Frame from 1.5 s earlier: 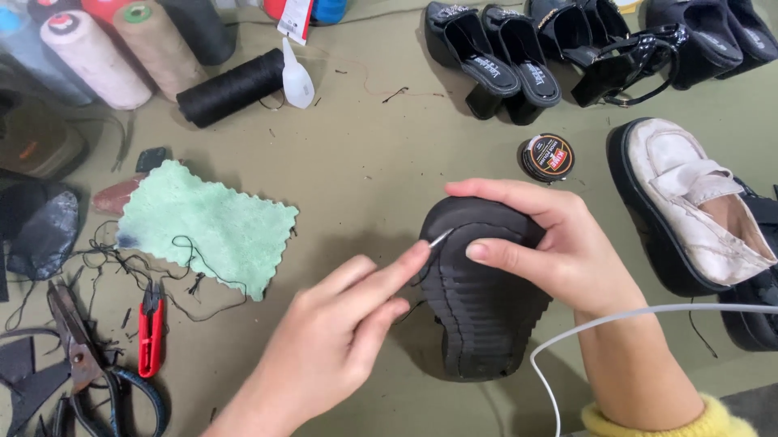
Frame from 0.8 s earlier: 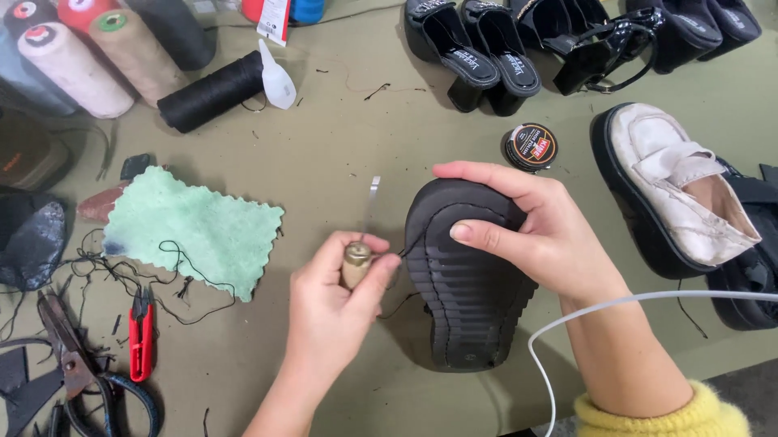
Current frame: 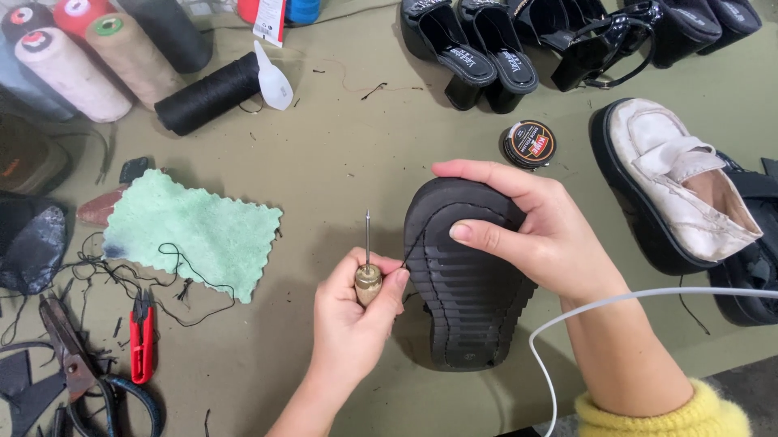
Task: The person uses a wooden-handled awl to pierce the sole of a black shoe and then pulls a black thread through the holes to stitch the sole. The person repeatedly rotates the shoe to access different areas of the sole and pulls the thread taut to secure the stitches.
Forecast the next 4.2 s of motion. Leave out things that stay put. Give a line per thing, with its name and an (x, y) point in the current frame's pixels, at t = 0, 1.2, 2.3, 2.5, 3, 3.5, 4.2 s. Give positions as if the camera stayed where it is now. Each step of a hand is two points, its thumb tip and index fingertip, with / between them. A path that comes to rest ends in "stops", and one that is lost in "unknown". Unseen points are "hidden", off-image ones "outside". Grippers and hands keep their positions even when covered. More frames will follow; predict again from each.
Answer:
black strappy sandal: (468, 274) (471, 268) (448, 251) (419, 235) (377, 239) (400, 247) (399, 269)
wooden-handled awl: (367, 274) (307, 349) (391, 276) (363, 262) (342, 267) (335, 264) hidden
black stitching thread: (413, 246) (379, 287) (275, 314) stops
left hand: (400, 274)/(396, 281) (332, 346)/(337, 322) (411, 284)/(406, 245) (378, 262)/(375, 230) (347, 256)/(347, 220) (344, 235)/(355, 238) outside/(467, 428)
right hand: (454, 231)/(437, 174) (515, 112)/(441, 152) (447, 152)/(431, 132) (422, 136)/(399, 114) (369, 112)/(349, 102) (388, 98)/(371, 136) (469, 127)/(453, 177)

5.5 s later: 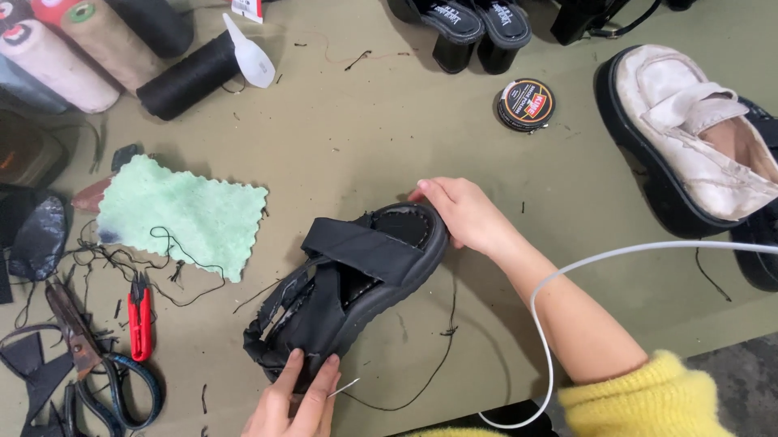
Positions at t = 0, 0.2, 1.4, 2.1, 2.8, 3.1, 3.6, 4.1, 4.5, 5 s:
black strappy sandal: (346, 282) (351, 286) (401, 239) (421, 238) (428, 239) (411, 214) (379, 220) (399, 260) (409, 244) (335, 263)
wooden-handled awl: (338, 391) (342, 396) (396, 267) (410, 251) (420, 248) (415, 248) (407, 249) (398, 249) (304, 291) (267, 294)
black stitching thread: (450, 333) (450, 333) (450, 211) (447, 213) (444, 215) (441, 217) (434, 224) (524, 219) stops
left hand: (333, 379)/(333, 359) (323, 384)/(338, 365) (377, 282)/(388, 251) (390, 262)/(400, 235) (387, 251)/(400, 240) (389, 260)/(406, 259) (416, 268)/(422, 274) (383, 262)/(396, 233) (299, 308)/(313, 262) (277, 320)/(277, 275)
right hand: (424, 181)/(411, 210) (423, 192)/(442, 217) (453, 205)/(452, 209) (453, 204)/(452, 209) (452, 203)/(453, 209) (451, 204)/(452, 210) (451, 206)/(452, 211) (502, 175)/(477, 161) (463, 292)/(382, 144) (314, 351)/(253, 241)

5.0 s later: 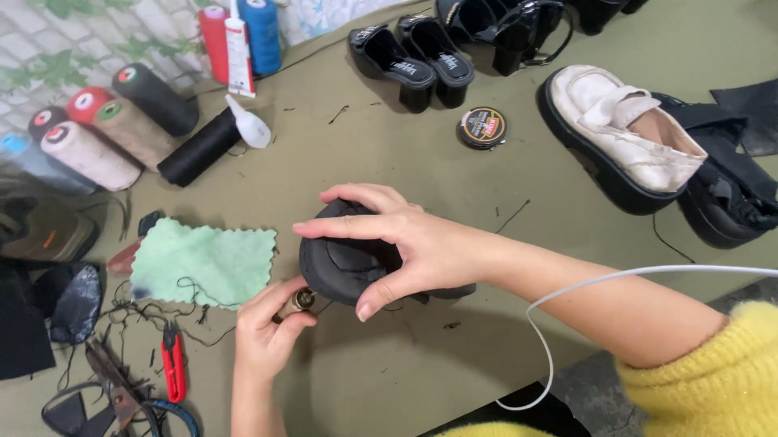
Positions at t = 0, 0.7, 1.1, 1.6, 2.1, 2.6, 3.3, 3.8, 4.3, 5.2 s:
black strappy sandal: (362, 260) (371, 282) (370, 289) (368, 290) (368, 293) (367, 295) (354, 274) (383, 251) (377, 242) (390, 245)
wooden-handled awl: (301, 299) (292, 310) (290, 314) (288, 316) (290, 318) (291, 325) (297, 291) (303, 282) (293, 274) (314, 286)
black stitching thread: (513, 216) (513, 216) (513, 216) (513, 216) (513, 216) (513, 216) (513, 216) (386, 228) (460, 212) (433, 158)
left hand: (313, 319)/(308, 282) (304, 315)/(298, 324) (306, 321)/(299, 327) (303, 322)/(304, 329) (306, 326)/(312, 329) (310, 334)/(310, 338) (303, 298)/(284, 313) (316, 291)/(317, 302) (296, 282)/(287, 300) (321, 294)/(298, 310)
right hand: (361, 318)/(304, 233) (341, 346)/(289, 270) (340, 353)/(284, 279) (339, 354)/(282, 282) (343, 358)/(282, 286) (340, 364)/(279, 294) (323, 261)/(298, 238) (329, 227)/(334, 233) (437, 212)/(447, 216) (420, 78)/(408, 83)

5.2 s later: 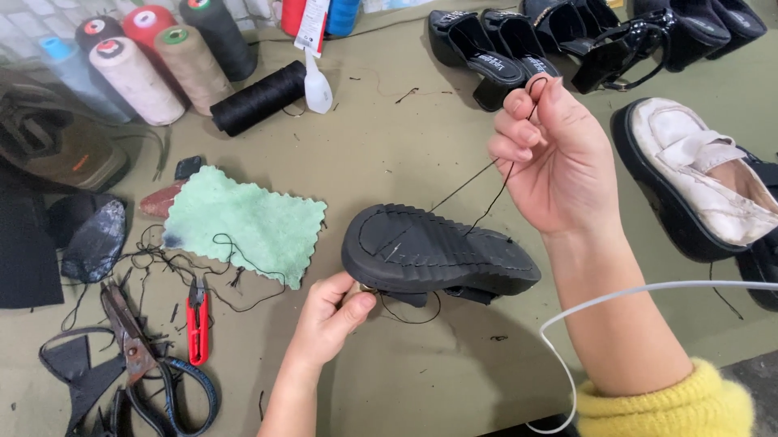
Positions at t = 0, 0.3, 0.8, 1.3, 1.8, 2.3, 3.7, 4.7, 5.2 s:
black strappy sandal: (435, 252) (430, 254) (422, 265) (421, 266) (417, 266) (398, 250) (435, 248) (441, 257) (437, 251)
wooden-handled awl: (362, 286) (361, 286) (360, 287) (360, 287) (359, 285) (361, 270) (368, 249) (369, 271) (362, 308)
black stitching thread: (486, 168) (452, 213) (404, 244) (405, 243) (403, 251) (419, 221) (421, 311) (419, 313) (374, 262)
left hand: (371, 296)/(342, 310) (370, 295)/(336, 307) (372, 294)/(339, 308) (372, 296)/(343, 309) (371, 293)/(341, 307) (358, 271)/(362, 293) (363, 256)/(369, 258) (361, 281)/(367, 277) (365, 323)/(364, 312)
right hand: (549, 87)/(537, 90) (437, 183)/(430, 181) (406, 245)/(403, 229) (408, 243)/(409, 213) (408, 248)/(403, 224) (400, 240)/(397, 220) (381, 218)/(384, 191) (378, 218)/(382, 195) (380, 215)/(380, 189)

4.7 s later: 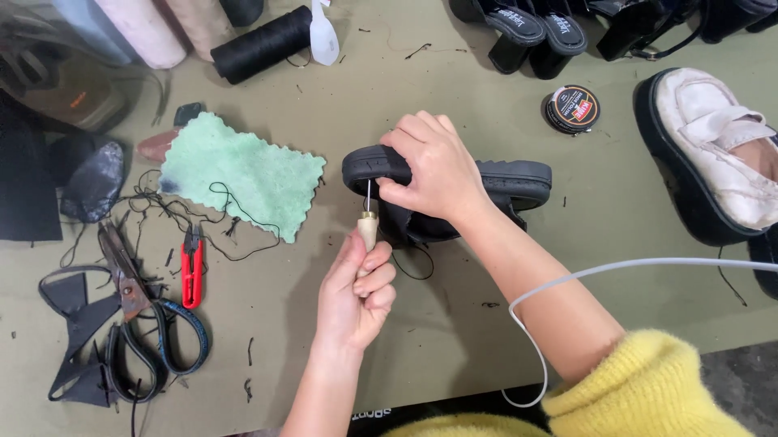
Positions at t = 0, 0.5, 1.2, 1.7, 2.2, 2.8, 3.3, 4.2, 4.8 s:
wooden-handled awl: (367, 228) (358, 265) (354, 280) (326, 227) (327, 185) (322, 285) (291, 366) (355, 204) (353, 204)
black stitching thread: (416, 274) (374, 220) (391, 247) (391, 247) (392, 246) (364, 246) (390, 245) (411, 271) (406, 271)
left hand: (358, 238)/(365, 234) (360, 280)/(361, 269) (354, 296)/(353, 290) (349, 238)/(348, 229) (365, 192)/(350, 197) (367, 309)/(350, 304) (315, 398)/(325, 386) (386, 203)/(383, 198) (381, 203)/(382, 195)
right hand: (380, 174)/(386, 150) (383, 171)/(384, 143) (385, 172)/(379, 139) (382, 174)/(381, 140) (383, 174)/(381, 140) (383, 173)/(380, 137) (386, 171)/(381, 138) (385, 187)/(384, 146) (388, 190)/(381, 142)

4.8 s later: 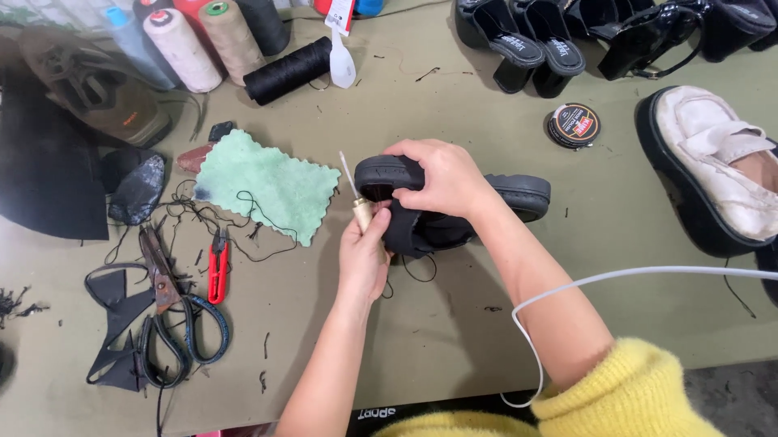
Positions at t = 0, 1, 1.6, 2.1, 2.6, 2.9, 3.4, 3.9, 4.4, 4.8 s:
black strappy sandal: (442, 221) (466, 272) stops
wooden-handled awl: (361, 210) (339, 52) (268, 47) (252, 93) (370, 193) (324, 181) (346, 189) (208, 189) (381, 201) (348, 194)
black stitching thread: (408, 272) (392, 150) (357, 161) (375, 161) (374, 156) (354, 163) (355, 170) (344, 194) (361, 183) (371, 185)
left hand: (386, 209)/(388, 202) (392, 46)/(392, 62) (319, 33)/(304, 51) (261, 112)/(236, 77) (394, 207)/(394, 207) (356, 187)/(361, 190) (368, 196)/(373, 195) (233, 176)/(233, 168) (402, 210)/(397, 204) (376, 201)/(378, 203)
right hand: (392, 197)/(386, 154) (400, 227)/(388, 220) (394, 212)/(395, 223) (404, 194)/(403, 206) (421, 171)/(409, 181) (385, 199)/(379, 202) (390, 198)/(394, 212) (395, 187)/(403, 211) (404, 170)/(404, 187) (396, 177)/(387, 180)

